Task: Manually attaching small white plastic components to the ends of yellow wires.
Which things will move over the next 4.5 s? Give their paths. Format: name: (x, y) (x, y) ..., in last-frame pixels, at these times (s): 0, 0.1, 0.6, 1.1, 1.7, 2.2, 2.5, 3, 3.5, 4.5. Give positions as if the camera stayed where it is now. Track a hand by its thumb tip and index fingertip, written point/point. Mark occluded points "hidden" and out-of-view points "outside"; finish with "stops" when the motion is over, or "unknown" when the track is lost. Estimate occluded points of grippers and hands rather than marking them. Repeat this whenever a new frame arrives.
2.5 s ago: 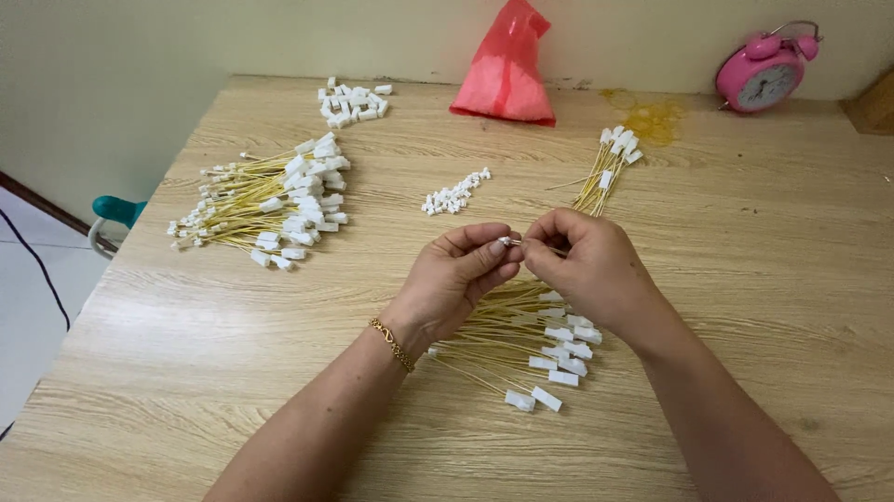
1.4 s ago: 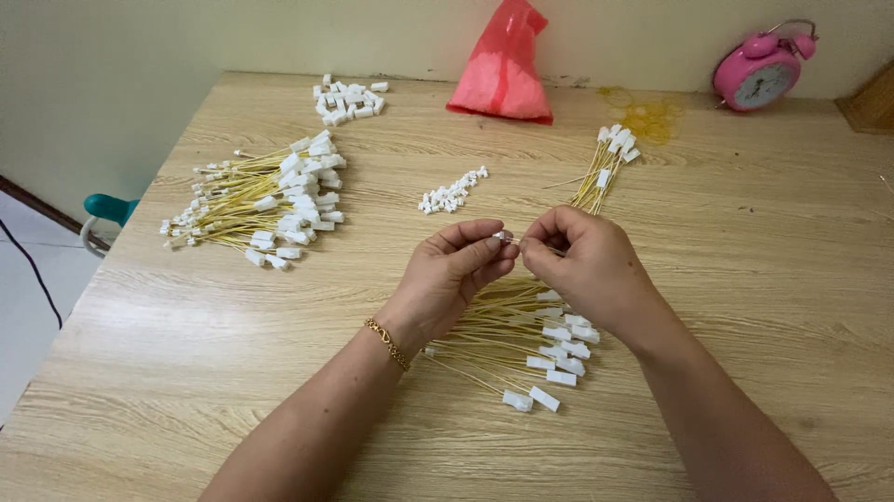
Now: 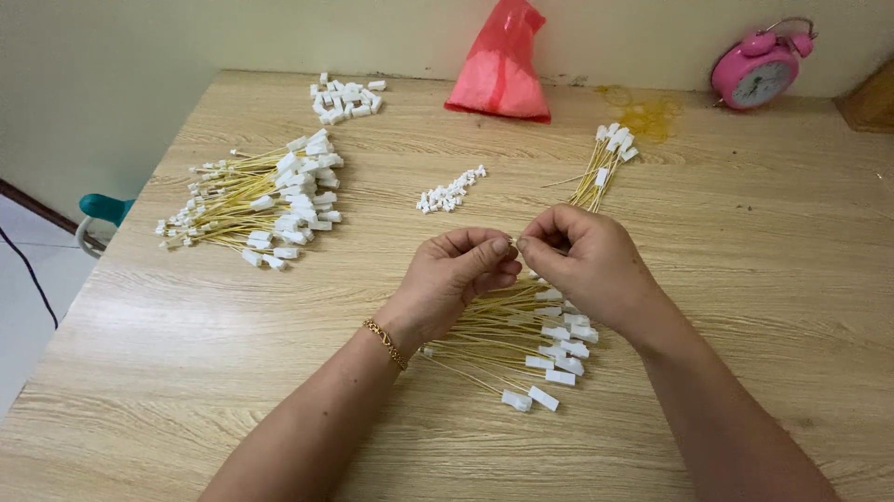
yellow wire with white plug: hidden hidden hidden hidden hidden hidden hidden hidden (593, 202) (589, 170)
left hand: (496, 243)/(508, 244) (496, 243)/(508, 242) (496, 243)/(507, 238) (487, 236)/(502, 231) (489, 240)/(506, 233) (496, 247)/(507, 237) (496, 246)/(506, 237) (500, 251)/(512, 246) (472, 270)/(477, 268) (565, 185)/(581, 186)
right hand: (524, 244)/(528, 246) (523, 244)/(528, 247) (523, 244)/(526, 245) (525, 244)/(527, 248) (523, 247)/(533, 250) (525, 251)/(535, 250) (526, 253)/(530, 258) (520, 254)/(522, 258) (605, 161)/(611, 160) (605, 165)/(588, 158)

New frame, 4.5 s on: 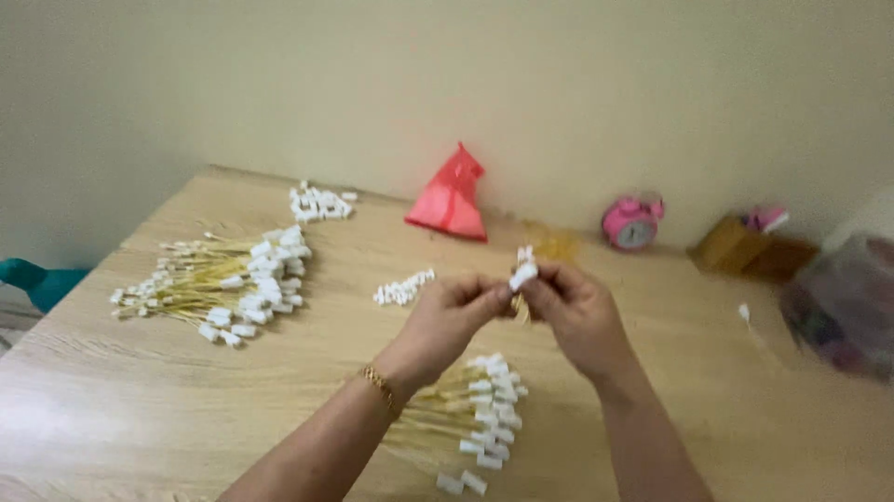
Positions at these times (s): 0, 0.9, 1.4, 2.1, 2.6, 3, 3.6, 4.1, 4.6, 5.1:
yellow wire with white plug: (520, 284) (491, 304) (484, 301) (482, 297) (486, 297) (483, 303) stops
left hand: (503, 293)/(514, 296) (466, 308)/(465, 312) (469, 304)/(474, 304) (469, 300)/(473, 302) (465, 299)/(472, 296) (464, 301)/(467, 305) (467, 307)/(472, 306) (468, 308)/(473, 305) (467, 305)/(471, 306) (459, 302)/(469, 307)
right hand: (531, 282)/(519, 276) (490, 303)/(497, 285) (488, 307)/(486, 304) (490, 302)/(487, 303) (496, 299)/(492, 303) (491, 307)/(489, 308) stops

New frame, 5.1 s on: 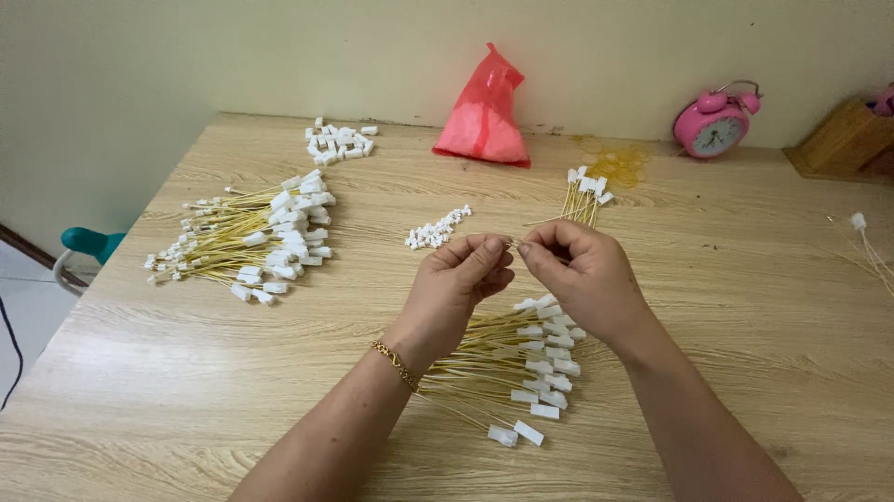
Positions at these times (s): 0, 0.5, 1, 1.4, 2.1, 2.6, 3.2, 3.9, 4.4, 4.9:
yellow wire with white plug: (520, 244) (520, 245) (521, 246) (535, 257) (520, 244) (513, 261) (516, 265) (520, 270) (510, 269) (509, 271)
left hand: (490, 243)/(503, 247) (497, 246)/(505, 250) (498, 248)/(509, 250) (501, 247)/(511, 257) (399, 254)/(391, 240) (418, 247)/(413, 242) (475, 272)/(482, 258) stops
right hand: (527, 249)/(523, 253) (526, 250)/(523, 256) (529, 247)/(525, 258) (527, 256)/(533, 260) (513, 252)/(517, 254) (510, 261)/(514, 271) (505, 265)/(508, 273) (505, 267)/(511, 276) (502, 267)/(505, 276) (496, 269)/(499, 276)

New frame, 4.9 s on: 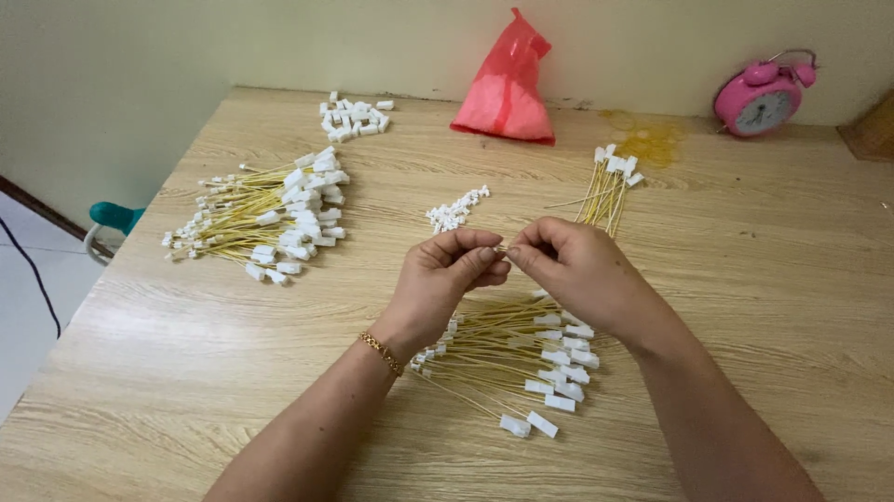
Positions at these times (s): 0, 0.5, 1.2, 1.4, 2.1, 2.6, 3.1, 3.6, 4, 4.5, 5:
yellow wire with white plug: hidden hidden (618, 203) (621, 188) (558, 213) (566, 210) (516, 230) (524, 223) stops
left hand: (487, 251)/(499, 242) (483, 258)/(490, 255) (480, 284)/(481, 283) (489, 269)/(488, 238) (559, 242)/(547, 197) (496, 232)/(498, 235) (503, 233)/(504, 230) (500, 228)/(507, 222) (502, 226)/(509, 223) stops
right hand: (510, 249)/(514, 257) (518, 241)/(519, 248) (629, 190)/(635, 178) (652, 185)/(661, 176) (583, 216)/(585, 185) (643, 206)/(651, 185) (513, 242)/(511, 221) (528, 231)/(532, 225) stops

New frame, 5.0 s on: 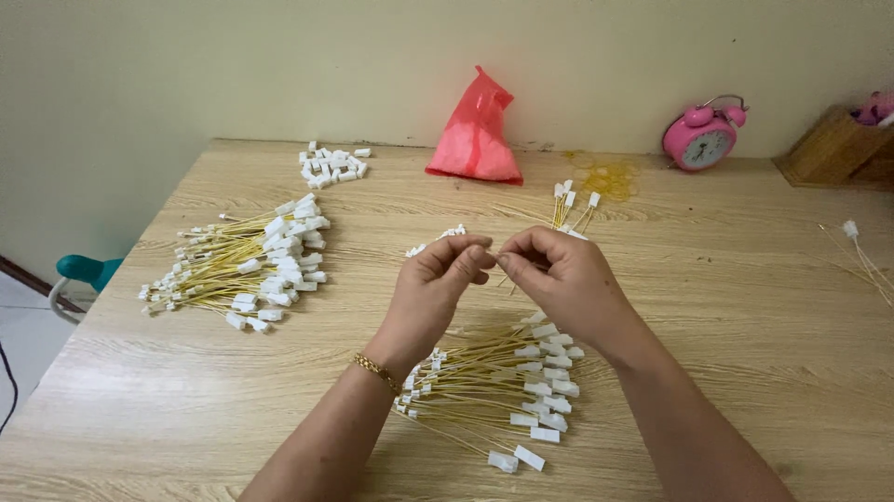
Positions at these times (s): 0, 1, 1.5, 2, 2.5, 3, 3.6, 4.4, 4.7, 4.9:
yellow wire with white plug: (499, 258) (498, 261) (522, 261) (516, 267) (506, 267) (523, 273) stops
left hand: (480, 253)/(489, 254) (481, 255)/(487, 265) (381, 244)/(384, 244) (414, 272)/(404, 269) (465, 263)/(480, 254) (467, 265)/(482, 259) stops
right hand: (505, 259)/(504, 262) (504, 263)/(506, 268) (515, 267)/(519, 269) (508, 269)/(511, 273) (504, 268)/(505, 274) (505, 271)/(508, 272) stops

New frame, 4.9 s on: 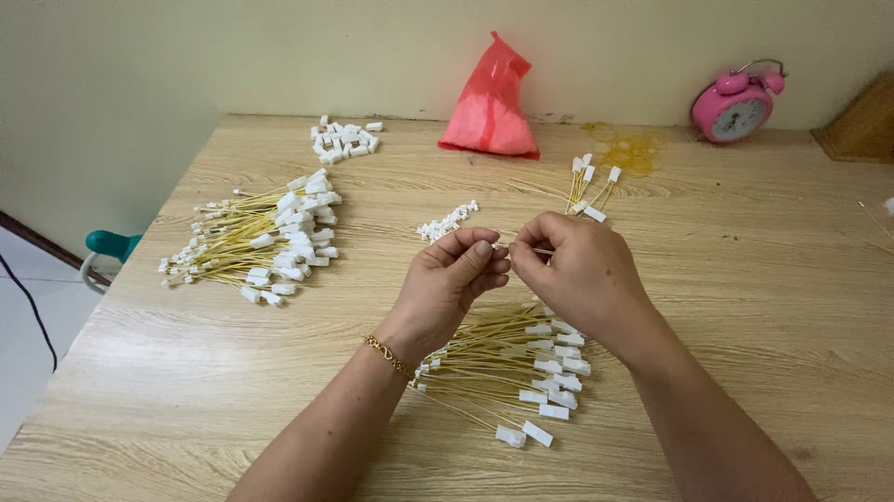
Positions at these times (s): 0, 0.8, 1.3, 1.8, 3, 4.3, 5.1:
yellow wire with white plug: (539, 251) (540, 254) (519, 253) (521, 259) (504, 256) hidden hidden
yellow wire with white plug: (553, 194) (553, 194) (553, 194) (553, 194) (553, 194) (558, 194) (540, 252)
left hand: (481, 245)/(492, 239) (484, 250)/(495, 243) (487, 252)/(498, 247) (492, 256)/(500, 255) (476, 259)/(483, 257) (459, 299)/(462, 293) (521, 258)/(526, 245)
right hand: (518, 249)/(525, 250) (516, 253)/(527, 252) (517, 252)/(521, 258) (507, 258)/(513, 264) (493, 263)/(500, 271) (587, 207)/(593, 204) (545, 256)/(554, 243)

